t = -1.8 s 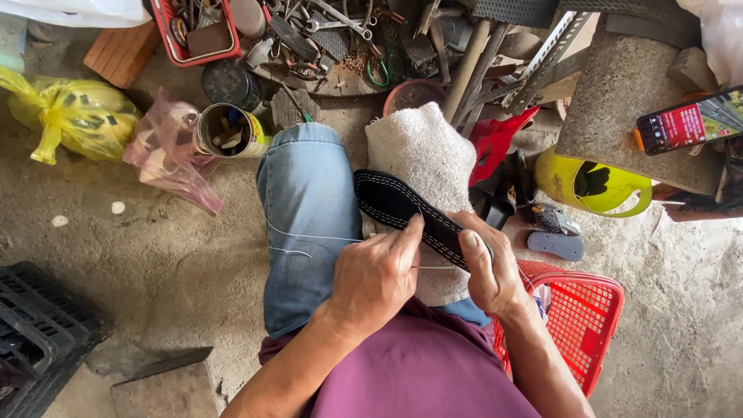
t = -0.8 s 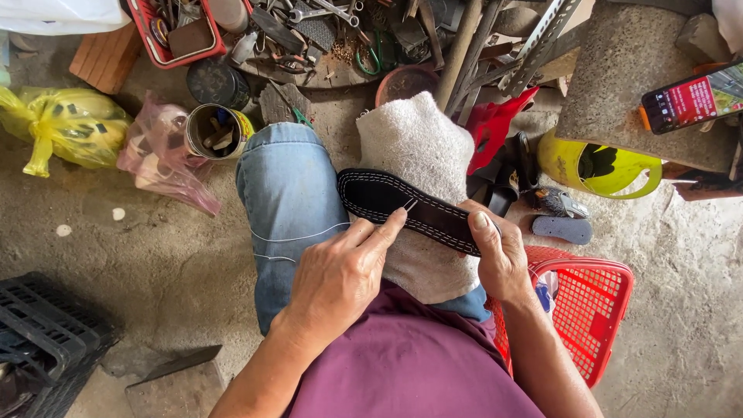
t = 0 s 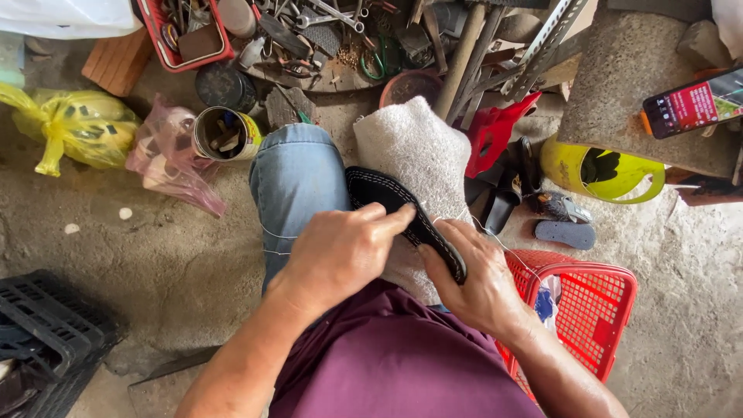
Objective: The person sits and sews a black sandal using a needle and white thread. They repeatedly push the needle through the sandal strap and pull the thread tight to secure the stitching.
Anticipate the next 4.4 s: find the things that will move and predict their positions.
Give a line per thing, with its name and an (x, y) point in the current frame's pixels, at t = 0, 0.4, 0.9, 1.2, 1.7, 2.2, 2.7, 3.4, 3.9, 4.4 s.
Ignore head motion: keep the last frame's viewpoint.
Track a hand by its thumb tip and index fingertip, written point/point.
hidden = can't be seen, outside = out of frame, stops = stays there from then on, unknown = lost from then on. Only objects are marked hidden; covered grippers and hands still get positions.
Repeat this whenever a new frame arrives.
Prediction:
black sandal with white stitching: (407, 218) (368, 233) (372, 239) (367, 243) (374, 242) (400, 231) (400, 240) (410, 229) stops
hooked sewing needle: (411, 214) (358, 212) (364, 218) (356, 224) (341, 239) (365, 240) (369, 287) (390, 243) (389, 251) (396, 236)
white thread: (279, 238) (417, 195) (395, 225) (375, 223) (380, 241) (378, 223) (384, 243) (382, 215) (387, 216) (386, 221)
left hand: (381, 231)/(416, 211) (353, 218)/(361, 221) (362, 225)/(358, 222) (362, 237)/(341, 234) (371, 275)/(316, 265) (363, 240)/(354, 231) (389, 282)/(393, 289) (384, 232)/(386, 218) (406, 241)/(407, 196) (391, 220)/(388, 218)
right hand: (423, 257)/(426, 229) (440, 203)/(445, 186) (406, 240)/(394, 233) (387, 238)/(379, 210) (415, 284)/(403, 289) (430, 255)/(417, 217) (418, 264)/(409, 234) (440, 253)/(428, 230) stops

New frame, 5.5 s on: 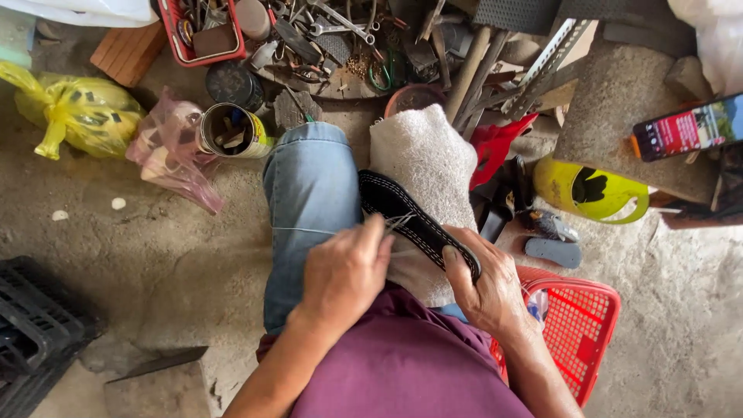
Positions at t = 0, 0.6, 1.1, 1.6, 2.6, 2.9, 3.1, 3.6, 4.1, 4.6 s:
black sandal with white stitching: (418, 224) (416, 228) (419, 220) (423, 213) (427, 211) (424, 214) (417, 221) (413, 222) (382, 218) (382, 217)
hooked sewing needle: (395, 225) (424, 282) (431, 279) (414, 215) (424, 215) (423, 216) (417, 221) (396, 214) (376, 207) (377, 205)
white thread: (392, 222) (401, 222) (333, 240) (315, 218) (315, 218) (315, 218) (315, 218) (315, 218) (445, 198) (426, 210)
left hand: (391, 241)/(379, 220) (399, 268)/(413, 232) (408, 266)/(418, 227) (396, 255)/(404, 219) (389, 253)/(417, 217) (396, 248)/(417, 219) (383, 240)/(417, 220) (384, 233)/(415, 217) (373, 208)/(369, 211) (380, 221)/(371, 206)
right hand: (453, 249)/(439, 233) (531, 217)/(525, 239) (457, 249)/(437, 223) (483, 225)/(459, 242) (464, 225)/(456, 240) (441, 246)/(444, 232) (432, 254)/(436, 227) (423, 251)/(425, 228) (467, 197)/(479, 177) (415, 222)/(407, 214)

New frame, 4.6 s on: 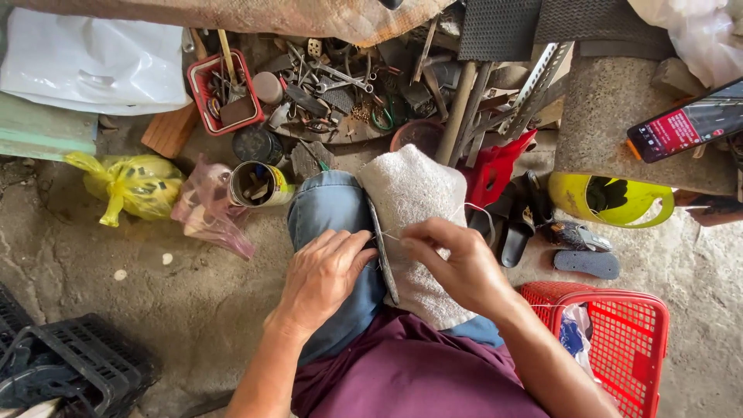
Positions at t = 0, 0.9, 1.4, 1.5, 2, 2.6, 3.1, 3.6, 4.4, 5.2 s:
black sandal with white stitching: (381, 247) (384, 250) (393, 240) (395, 238) (403, 242) (403, 239) (370, 259) (370, 259) (394, 239) (415, 227)
hooked sewing needle: (374, 237) (351, 253) (397, 248) (401, 255) (397, 248) (390, 249) (155, 331) (366, 272) (407, 271) (416, 236)
white thread: (397, 238) (370, 256) (375, 247) (375, 250) (384, 241) (386, 249) (278, 276) (347, 253) (322, 262) (342, 250)
left hand: (377, 251)/(369, 238) (382, 278)/(339, 276) (389, 249)/(382, 246) (393, 256)/(391, 257) (387, 245)/(382, 243) (392, 273)/(387, 276) (176, 308)/(163, 318) (358, 272)/(363, 259) (392, 262)/(401, 245) (396, 273)/(404, 234)
right hand: (407, 249)/(399, 242) (418, 315)/(426, 316) (410, 261)/(406, 234) (412, 259)/(406, 238) (428, 261)/(427, 268) (430, 257)/(434, 271) (410, 289)/(426, 281) (394, 254)/(392, 238) (433, 256)/(416, 248) (442, 241)/(442, 253)

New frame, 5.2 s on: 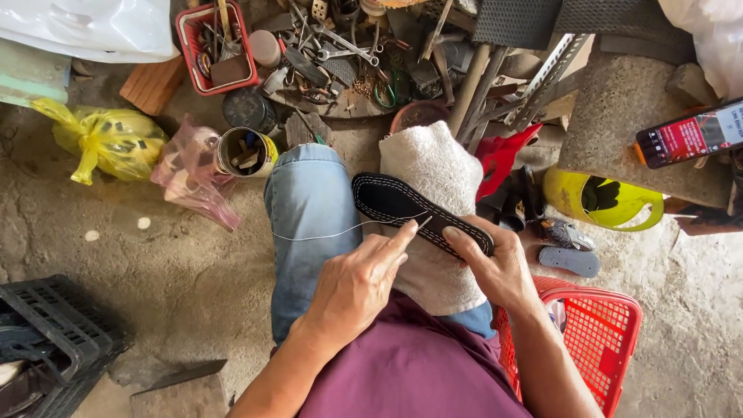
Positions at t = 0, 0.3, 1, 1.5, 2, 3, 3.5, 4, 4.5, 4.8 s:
black sandal with white stitching: (423, 214) (423, 215) (414, 226) (386, 239) (388, 240) (366, 249) (394, 239) (409, 228) stops
hooked sewing needle: (424, 223) (425, 221) (417, 232) (380, 232) hidden hidden (378, 241) (400, 236) (403, 237) (409, 230)
white thread: (342, 232) (342, 232) (342, 232) (421, 243) (408, 240) (360, 244) (380, 237) (385, 227) (391, 225) (406, 232)
left hand: (399, 260)/(412, 221) (400, 253)/(421, 220) (389, 247)/(422, 229) (357, 243)/(374, 225) (376, 241)/(378, 229) (335, 284)/(290, 287) (409, 270)/(361, 255) (391, 252)/(385, 249) (399, 238)/(388, 249) (396, 239)/(397, 241)
right hand: (449, 231)/(446, 242) (451, 234)/(445, 233) (429, 256)/(431, 237) (445, 222)/(456, 206) (424, 248)/(415, 242) (408, 262)/(399, 250) (413, 286)/(420, 236) (442, 245)/(439, 256) stops

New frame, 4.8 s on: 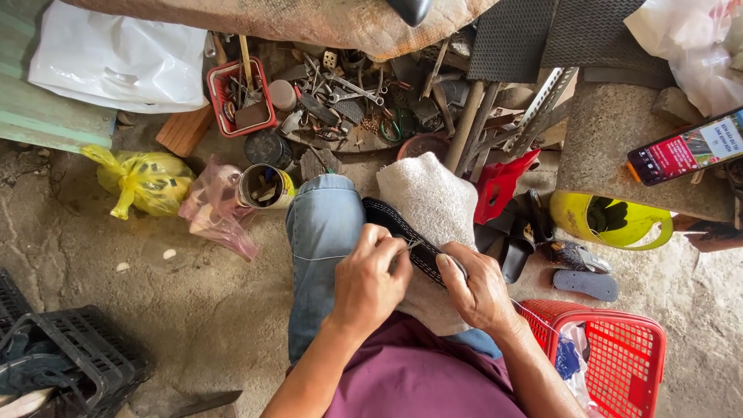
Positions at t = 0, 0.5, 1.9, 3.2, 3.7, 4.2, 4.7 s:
black sandal with white stitching: (412, 242) (412, 239) (410, 241) (415, 237) (409, 244) (388, 260) (387, 260)
hooked sewing needle: (412, 245) (156, 331) (433, 296) (422, 248) (419, 255) (381, 260) (382, 263)
white thread: (406, 244) (302, 275) (330, 267) (317, 255) (317, 255) (404, 250) (393, 256)
left hand: (400, 254)/(402, 256) (189, 309)/(190, 319) (410, 286)/(421, 259) (395, 286)/(415, 250) (397, 276)/(419, 250) (362, 272)/(374, 268) (381, 272)/(375, 267)
right hand: (443, 257)/(440, 270) (443, 256)/(441, 265) (443, 268)/(434, 252) (444, 256)/(446, 260) (426, 275)/(430, 258) (426, 252)/(426, 237) (426, 264)/(419, 251)

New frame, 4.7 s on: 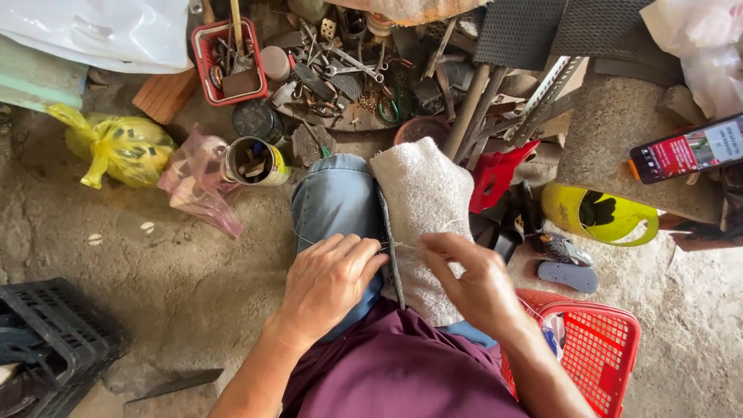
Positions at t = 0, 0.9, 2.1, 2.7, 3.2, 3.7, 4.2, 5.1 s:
black sandal with white stitching: (390, 246) (395, 244) (384, 245) (402, 239) (406, 237) (406, 235) (407, 238) (406, 242)
hooked sewing needle: (384, 248) (389, 246) (379, 256) (392, 254) (409, 251) (399, 261) (389, 270) (409, 296)
white thread: (409, 245) (403, 243) (369, 253) (384, 251) (380, 245) (282, 272) (333, 255) (338, 262)
left hand: (384, 258)/(377, 252) (392, 259)/(376, 255) (371, 260)/(373, 254) (395, 263)/(384, 273) (397, 247)/(397, 239) (145, 290)/(155, 305) (378, 265)/(369, 242) (397, 281)/(408, 257)
right hand: (430, 252)/(424, 239) (416, 253)/(411, 241) (391, 297)/(400, 250) (423, 270)/(420, 251) (427, 270)/(425, 251) (428, 271)/(425, 252) (429, 273)/(426, 254) (447, 285)/(440, 255)

